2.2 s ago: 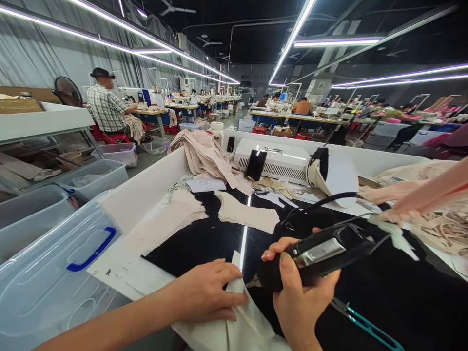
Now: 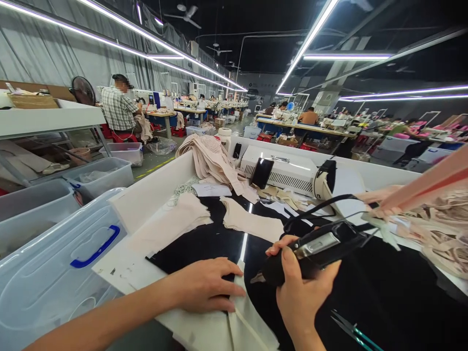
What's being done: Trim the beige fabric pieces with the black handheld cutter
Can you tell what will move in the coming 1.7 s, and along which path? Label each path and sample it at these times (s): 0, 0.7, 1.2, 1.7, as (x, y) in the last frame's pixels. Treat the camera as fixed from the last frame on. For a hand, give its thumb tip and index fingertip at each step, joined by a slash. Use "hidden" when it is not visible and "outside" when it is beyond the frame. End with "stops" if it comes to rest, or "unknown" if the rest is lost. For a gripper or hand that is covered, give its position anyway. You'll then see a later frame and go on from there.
black handheld cutter: (311, 253) (376, 264) (459, 278) (459, 278)
pale beige fabric piece: (241, 320) (250, 296) (257, 276) (238, 259)
left hand: (238, 316)/(246, 300) (262, 305)/(256, 302) (258, 289)/(247, 274) (239, 237)/(235, 252)

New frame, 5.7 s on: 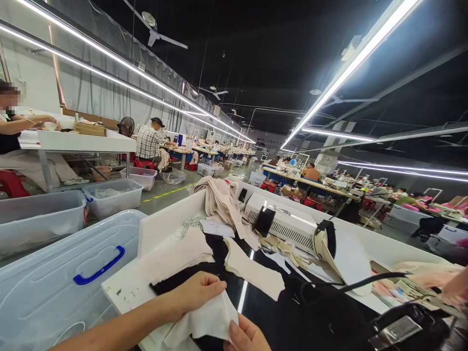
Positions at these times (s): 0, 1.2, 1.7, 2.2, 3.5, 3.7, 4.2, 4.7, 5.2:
black handheld cutter: (402, 330) (402, 330) (402, 330) (370, 327) (301, 271) (304, 272) stops
pale beige fabric piece: (210, 318) (222, 332) (224, 344) hidden outside outside outside (218, 345) (209, 339)
left hand: (233, 283)/(211, 295) (205, 336)/(194, 324) outside unknown

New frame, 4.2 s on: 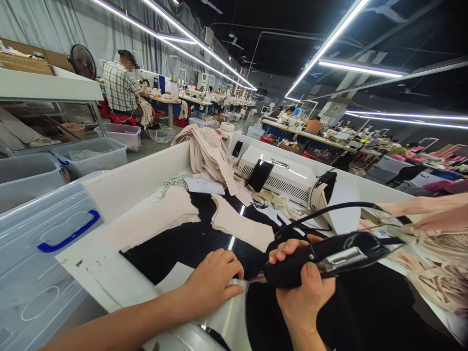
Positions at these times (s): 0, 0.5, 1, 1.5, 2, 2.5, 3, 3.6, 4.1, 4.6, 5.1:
black handheld cutter: (327, 260) (319, 260) (319, 260) (317, 261) (321, 262) (319, 260) (313, 259) (303, 260) (323, 265) (347, 316) (340, 316)
pale beige fabric piece: (216, 312) (200, 297) (191, 293) (191, 293) (192, 293) (191, 293) (191, 293) (190, 291) (201, 296) (194, 283) (193, 281)
left hand: (239, 292)/(240, 280) (247, 311)/(242, 300) (240, 307)/(238, 309) (240, 305)/(237, 309) (241, 307)/(239, 309) (243, 307)/(239, 309) (245, 307)/(240, 309) (243, 306)/(242, 301) (224, 286)/(227, 282) outside/(249, 341) (241, 347)/(245, 338)
right hand: (302, 256)/(310, 240) (294, 256)/(304, 242) (293, 255)/(301, 241) (292, 254)/(300, 241) (295, 254)/(306, 241) (288, 252)/(302, 243) (285, 252)/(298, 242) (279, 252)/(292, 242) (293, 263)/(309, 252) (319, 314)/(330, 291) (313, 315)/(326, 293)

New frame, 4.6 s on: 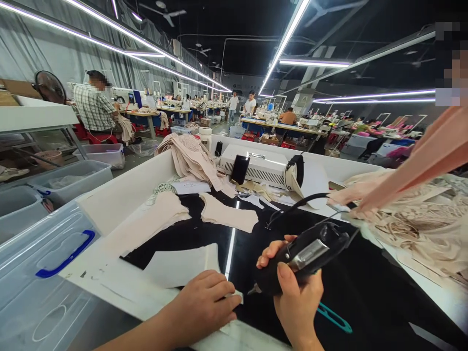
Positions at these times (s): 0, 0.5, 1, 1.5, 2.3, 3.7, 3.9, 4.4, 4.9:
black handheld cutter: (303, 257) (301, 260) (296, 259) (301, 268) (307, 264) (302, 263) (291, 267) (300, 269) (300, 272)
left hand: (240, 309)/(241, 301) (236, 308)/(239, 301) (235, 307)/(239, 300) (234, 309)/(238, 301) (225, 304)/(229, 304) (225, 304)/(227, 305) (225, 303)/(229, 304) stops
right hand: (278, 257)/(286, 241) (275, 260)/(284, 244) (273, 255)/(281, 244) (274, 262)/(282, 250) (276, 259)/(287, 244) (270, 258)/(282, 244) (265, 263)/(274, 247) (268, 264)/(280, 249) (270, 263)/(283, 251)

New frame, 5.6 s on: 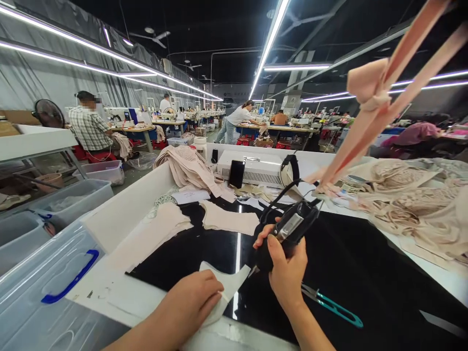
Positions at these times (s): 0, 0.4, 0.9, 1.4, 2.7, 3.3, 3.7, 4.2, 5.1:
black handheld cutter: (287, 231) (279, 234) (274, 239) (273, 243) (272, 243) (282, 259) (297, 270) (293, 260) (259, 226)
pale beige fabric piece: (219, 291) (213, 296) (212, 297) (210, 297) (219, 296) (214, 299) stops
left hand: (217, 296)/(223, 301) (230, 298)/(244, 280) (229, 293)/(242, 282) (229, 298)/(245, 280) (214, 298)/(220, 300) (217, 274)/(229, 272) (217, 275)/(226, 274) stops
right hand: (266, 232)/(274, 229) (259, 236)/(265, 233) (254, 242)/(261, 233) (252, 246)/(260, 235) (248, 249)/(260, 237) (256, 261)/(266, 247) (268, 271)/(278, 255) (266, 258)/(275, 243) (241, 226)/(250, 219)

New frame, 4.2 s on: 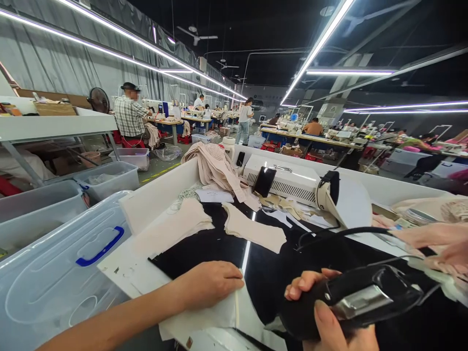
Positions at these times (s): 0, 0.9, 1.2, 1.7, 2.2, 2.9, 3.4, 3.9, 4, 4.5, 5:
black handheld cutter: (351, 303) (300, 248) (308, 252) (307, 257) (323, 266) (315, 268) (329, 279) (379, 327) (380, 327) (354, 308) (341, 295)
pale beige fabric piece: (230, 312) (230, 309) (231, 310) (230, 311) (237, 315) (236, 315) (237, 315) (225, 293) stops
left hand: (235, 287)/(245, 288) (236, 286)/(245, 288) (236, 285)/(245, 289) (235, 286)/(245, 290) (248, 300)/(246, 304) (237, 304)/(247, 309) (238, 306)/(246, 308) (258, 328)/(258, 331) (257, 328)/(259, 331) (251, 329)/(259, 331) (251, 325)/(256, 331)
right hand: (311, 289)/(322, 274) (276, 241)/(288, 236) (281, 245)/(294, 240) (282, 250)/(294, 245) (293, 258)/(306, 251) (287, 260)/(300, 253) (299, 270)/(312, 263) (332, 307)/(348, 295) (331, 307)/(348, 295) (317, 292)/(331, 281) (306, 282)/(319, 272)

